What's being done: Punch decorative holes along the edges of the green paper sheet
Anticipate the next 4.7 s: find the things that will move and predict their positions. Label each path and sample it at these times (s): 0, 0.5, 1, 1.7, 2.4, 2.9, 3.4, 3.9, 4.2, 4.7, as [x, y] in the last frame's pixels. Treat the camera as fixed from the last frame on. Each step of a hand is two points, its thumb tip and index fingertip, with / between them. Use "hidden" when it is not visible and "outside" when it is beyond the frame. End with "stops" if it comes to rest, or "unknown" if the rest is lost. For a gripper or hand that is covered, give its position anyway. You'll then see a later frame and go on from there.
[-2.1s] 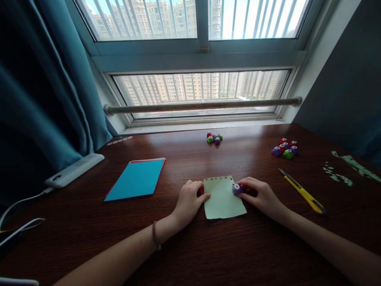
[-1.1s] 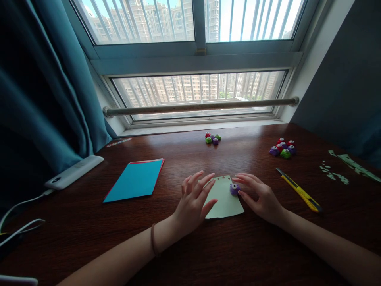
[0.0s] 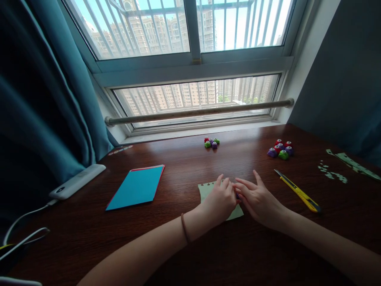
purple craft punch: hidden hidden hidden [232, 194] [225, 177] [225, 177] [227, 178] [229, 179] [233, 185] [279, 156]
left hand: [240, 201]/[235, 189] [234, 198]/[235, 190] [233, 197]/[233, 194] [237, 195]/[234, 185] [228, 176]/[228, 178] [228, 178]/[228, 178] [229, 178]/[229, 178] [231, 179]/[230, 176] [236, 189]/[234, 181] [236, 192]/[236, 185]
right hand: [244, 197]/[233, 192] [244, 199]/[231, 193] [245, 201]/[233, 197] [243, 198]/[228, 188] [234, 194]/[234, 194] [235, 194]/[236, 195] [311, 143]/[309, 143] [307, 141]/[305, 143] [237, 194]/[232, 181] [270, 160]/[274, 155]

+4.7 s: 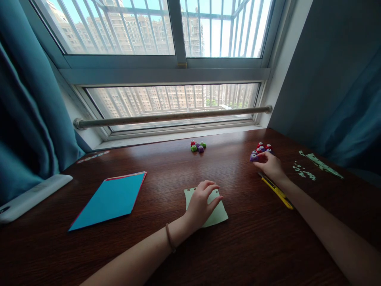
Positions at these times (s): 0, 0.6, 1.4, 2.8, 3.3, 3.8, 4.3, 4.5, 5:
green paper sheet: [208, 208] [208, 208] [208, 208] [208, 208] [197, 205] [194, 199] [195, 192] stops
purple craft punch: [201, 149] [201, 149] [201, 149] [226, 174] [226, 173] [226, 178] [221, 179] stops
left hand: [221, 197]/[221, 189] [232, 232]/[236, 233] [233, 242]/[235, 236] [195, 201]/[182, 194] [188, 195]/[180, 199] [184, 188]/[185, 192] [189, 196]/[188, 191] [188, 194]/[188, 195] [186, 191]/[186, 195]
right hand: [253, 162]/[256, 158] [260, 162]/[264, 159] [215, 156]/[209, 155] [229, 171]/[229, 171] [229, 169]/[227, 171] [228, 172]/[225, 176] [219, 185]/[218, 173] [219, 186]/[217, 175] [218, 189]/[216, 178]

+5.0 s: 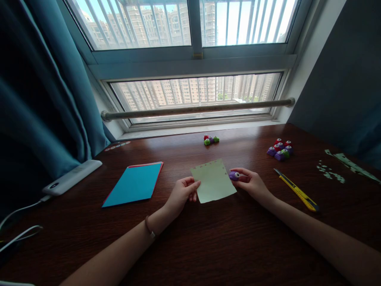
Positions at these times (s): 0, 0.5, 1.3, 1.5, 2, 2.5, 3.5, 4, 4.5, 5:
purple craft punch: [234, 176] [233, 176] [231, 180] [229, 182] [227, 183] [226, 187] stops
left hand: [201, 182]/[200, 186] [202, 182]/[201, 185] [200, 180]/[199, 181] [200, 180]/[198, 181] [199, 180]/[197, 182] [203, 183]/[198, 185] [203, 185]/[200, 187] [196, 182]/[191, 171] [229, 195]/[234, 183] [229, 192]/[232, 189]
right hand: [233, 183]/[231, 172] [232, 183]/[229, 172] [231, 187]/[229, 178] [231, 189]/[227, 179] [232, 188]/[227, 181] [231, 190]/[228, 185] [231, 192]/[227, 186] [231, 191]/[227, 180] [233, 196]/[230, 194] [235, 196]/[235, 197]

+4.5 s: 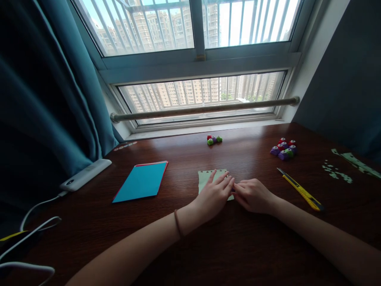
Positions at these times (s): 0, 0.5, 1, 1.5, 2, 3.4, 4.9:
purple craft punch: [229, 185] [229, 184] [229, 183] [222, 173] stops
left hand: [231, 192]/[236, 182] [231, 190]/[235, 187] [231, 185]/[230, 174] [221, 171]/[221, 171] stops
right hand: [235, 194]/[233, 192] [238, 194]/[238, 195] [239, 185]/[230, 176] [229, 188]/[229, 187] [230, 188]/[231, 187] [232, 189]/[233, 189] [328, 155]/[331, 156]

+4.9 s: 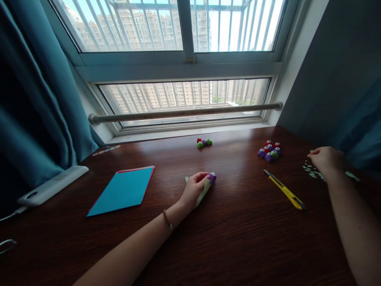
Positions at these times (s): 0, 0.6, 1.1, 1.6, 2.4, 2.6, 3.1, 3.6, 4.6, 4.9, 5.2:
purple craft punch: [212, 177] [214, 180] [219, 184] [262, 151] [261, 155] [255, 152] stops
green craft punch: [200, 145] [200, 145] [200, 145] [200, 145] [200, 145] [200, 145] [200, 145] [207, 151] [230, 173] stops
left hand: [211, 176]/[212, 175] [214, 180]/[213, 176] [219, 188]/[218, 181] [218, 184]/[217, 180] [217, 183]/[217, 181] [217, 183]/[217, 181] [217, 183]/[217, 182] [216, 184]/[218, 184] [198, 178]/[189, 171] [193, 188]/[184, 186] [194, 184]/[190, 186]
right hand: [309, 157]/[310, 157] [265, 148]/[265, 151] [222, 191]/[217, 181] [259, 155]/[262, 150] [259, 160]/[262, 152] [259, 160]/[260, 152] [232, 155]/[230, 153] [201, 147]/[197, 147] [235, 168]/[230, 170] [233, 169]/[230, 172] [231, 173]/[227, 170]

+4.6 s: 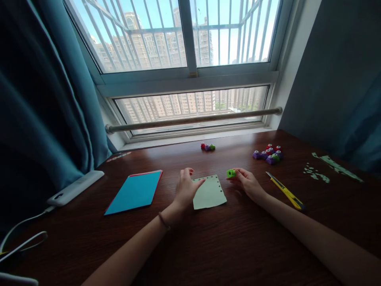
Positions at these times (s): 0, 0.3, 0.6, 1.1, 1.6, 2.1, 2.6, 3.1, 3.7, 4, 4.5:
green paper sheet: [208, 192] [208, 195] [207, 188] [205, 184] [204, 184] [204, 184] [203, 184] [204, 185] [206, 189] [207, 189] [209, 194]
green craft punch: [231, 174] [231, 175] [229, 175] [224, 178] [223, 181] [222, 184] [221, 187] [220, 188] [221, 190] stops
left hand: [202, 180]/[194, 173] [198, 190]/[190, 188] [198, 185]/[195, 188] [196, 181]/[195, 180] [195, 181]/[195, 179] [194, 181]/[195, 179] [195, 181]/[195, 179] [195, 182]/[196, 180] [198, 184]/[195, 186] [199, 187]/[189, 174] [209, 202]/[211, 187]
right hand: [236, 170]/[232, 172] [234, 171]/[232, 175] [232, 174]/[229, 172] [228, 183]/[225, 176] [226, 187]/[224, 179] [225, 192]/[222, 182] [225, 193]/[221, 184] [224, 194]/[224, 187] [223, 197]/[224, 190] [223, 197]/[224, 190] [225, 199]/[226, 192]

